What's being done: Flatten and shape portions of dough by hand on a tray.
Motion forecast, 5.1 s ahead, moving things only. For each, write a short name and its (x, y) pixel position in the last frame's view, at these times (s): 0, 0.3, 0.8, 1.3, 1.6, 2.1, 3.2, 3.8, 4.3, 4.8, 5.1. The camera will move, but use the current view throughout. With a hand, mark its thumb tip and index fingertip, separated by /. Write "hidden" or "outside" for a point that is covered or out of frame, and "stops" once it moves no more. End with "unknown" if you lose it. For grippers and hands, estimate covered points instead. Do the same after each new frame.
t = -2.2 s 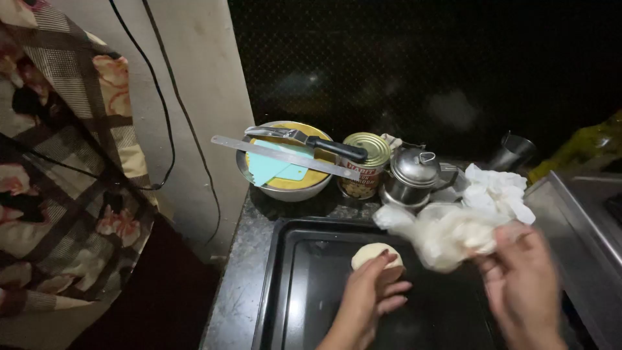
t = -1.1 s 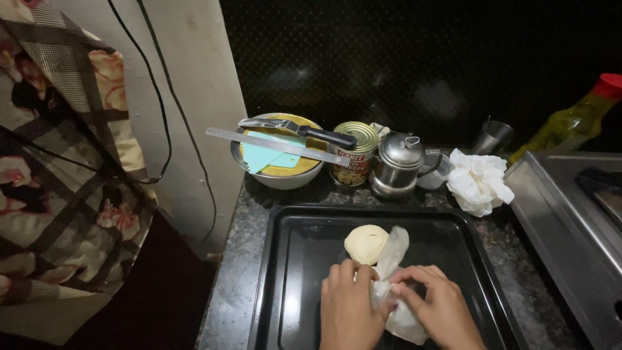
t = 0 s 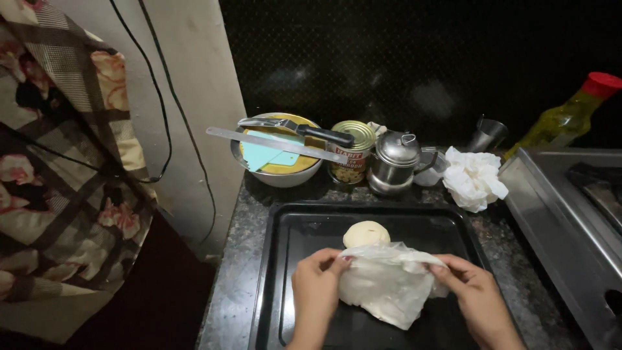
translucent plastic flour bag: (388, 283) (393, 288) (394, 283) (390, 293) (395, 291) (400, 273) (472, 117) (442, 121) stops
left hand: (348, 256)/(346, 257) (379, 254)/(365, 255) (382, 247)/(367, 250) (352, 274)/(343, 275) (363, 271)/(352, 275) (386, 227)/(380, 235) (447, 42)/(440, 47) (364, 198)/(374, 195) (371, 239)/(385, 237) (366, 245)/(376, 250) (348, 227)/(355, 251)
right hand: (435, 267)/(424, 263) (428, 275)/(415, 272) (422, 263)/(405, 251) (395, 302)/(391, 290) (375, 294)/(362, 265) (416, 271)/(409, 262) (484, 112)/(480, 106) (409, 221)/(399, 220) (377, 253)/(367, 239) (380, 234)/(377, 224) (377, 227)/(375, 221)

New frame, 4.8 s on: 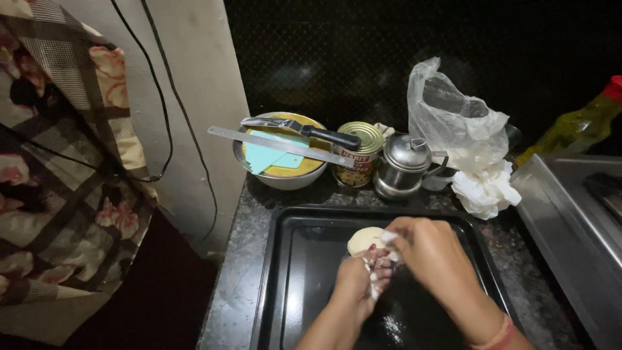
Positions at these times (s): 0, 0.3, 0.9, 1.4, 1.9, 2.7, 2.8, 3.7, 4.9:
round piece of dough: (366, 242) (372, 247) (368, 258) (370, 294) (375, 264) (381, 275) (381, 263) (374, 288) (386, 270)
left hand: (373, 248)/(383, 253) (355, 230)/(362, 255) (341, 239)/(345, 228) (324, 241)/(345, 230) (327, 242)/(347, 232) (337, 240)/(357, 236) (336, 240)/(356, 235) stops
right hand: (389, 240)/(386, 229) (385, 231)/(384, 225) (375, 248)/(380, 243) (381, 320)/(371, 294) (399, 248)/(401, 244) (378, 279)/(391, 254) (385, 266)/(403, 240) (375, 289)/(379, 265) (377, 286)/(386, 247)

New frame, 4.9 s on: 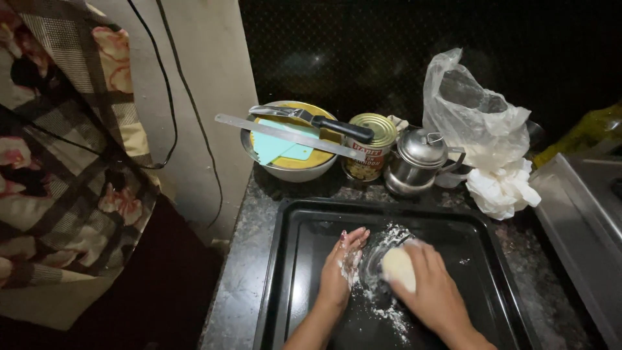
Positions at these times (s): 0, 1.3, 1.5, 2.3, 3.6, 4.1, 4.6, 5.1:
round piece of dough: (398, 269) (393, 282) (391, 286) (392, 287) (388, 273) (390, 275) (390, 278) (386, 280)
left hand: (341, 237)/(362, 231) (347, 237)/(365, 234) (346, 234)/(366, 233) (396, 266)/(390, 247) (391, 253)/(387, 238) (419, 327)/(369, 266) (396, 329)/(404, 286) (423, 340)/(439, 313)
right hand: (387, 284)/(397, 245) (393, 290)/(404, 263) (398, 289)/(407, 273) (387, 298)/(392, 257) (385, 277)/(389, 247) (395, 268)/(399, 242) (409, 247)/(401, 239) (401, 252)/(395, 246)

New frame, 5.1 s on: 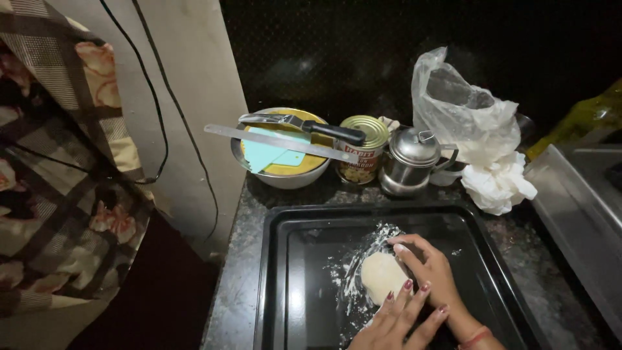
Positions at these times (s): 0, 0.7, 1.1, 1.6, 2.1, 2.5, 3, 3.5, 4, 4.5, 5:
round piece of dough: (385, 278) (385, 267) (389, 273) (381, 275) (375, 263) (378, 258) (385, 263) (380, 259) (392, 276) (382, 259) (382, 257)
left hand: (425, 337)/(440, 308) (404, 348)/(427, 291) (360, 262)/(342, 230) (336, 248)/(346, 230) (338, 250)/(347, 231) (345, 249)/(352, 231) (363, 248)/(362, 231) (346, 249)/(352, 228) stops
right hand: (399, 249)/(392, 244) (402, 240)/(397, 235) (385, 263)/(387, 239) (381, 278)/(381, 244) (365, 273)/(362, 242) (369, 273)/(376, 233) (395, 271)/(396, 246) (371, 260)/(374, 233) (384, 270)/(400, 247) (378, 281)/(386, 244) (383, 253)/(393, 228)

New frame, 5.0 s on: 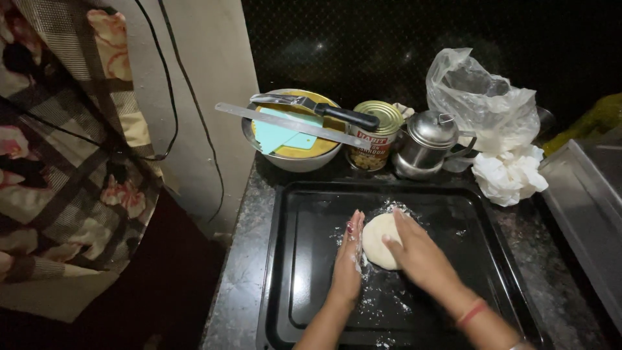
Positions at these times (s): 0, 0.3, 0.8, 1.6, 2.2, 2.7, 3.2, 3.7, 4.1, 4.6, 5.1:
round piece of dough: (386, 241) (385, 251) (388, 253) (393, 245) (392, 248) (392, 241) (395, 258) (389, 241) (388, 242) (396, 244) (393, 239)
right hand: (388, 237)/(398, 214) (372, 274)/(385, 231) (388, 248)/(398, 216) (374, 260)/(375, 225) (400, 238)/(411, 230) (367, 272)/(374, 225) (401, 250)/(406, 237) (371, 273)/(375, 230) (396, 229)/(399, 210) (412, 238)/(420, 220) (381, 260)/(381, 224)

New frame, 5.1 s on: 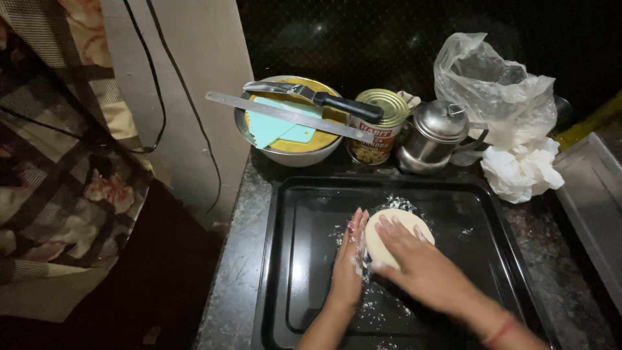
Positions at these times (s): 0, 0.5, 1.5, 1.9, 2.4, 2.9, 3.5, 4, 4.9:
round piece of dough: (398, 240) (392, 253) (393, 253) (394, 253) (392, 252) (390, 249) (390, 247) (395, 256) (395, 244)
left hand: (348, 231)/(359, 212) (343, 219)/(357, 202) (336, 223)/(352, 203) (337, 224)/(353, 204) (344, 226)/(353, 205) (351, 227)/(354, 205) (356, 226)/(357, 205) (343, 226)/(352, 205) (341, 225)/(350, 206)
right hand: (385, 263)/(385, 224) (397, 251)/(410, 225) (381, 278)/(369, 236) (382, 306)/(369, 251) (384, 301)/(372, 253) (378, 269)/(365, 234) (381, 265)/(376, 223) (396, 244)/(402, 228) (383, 265)/(380, 219)

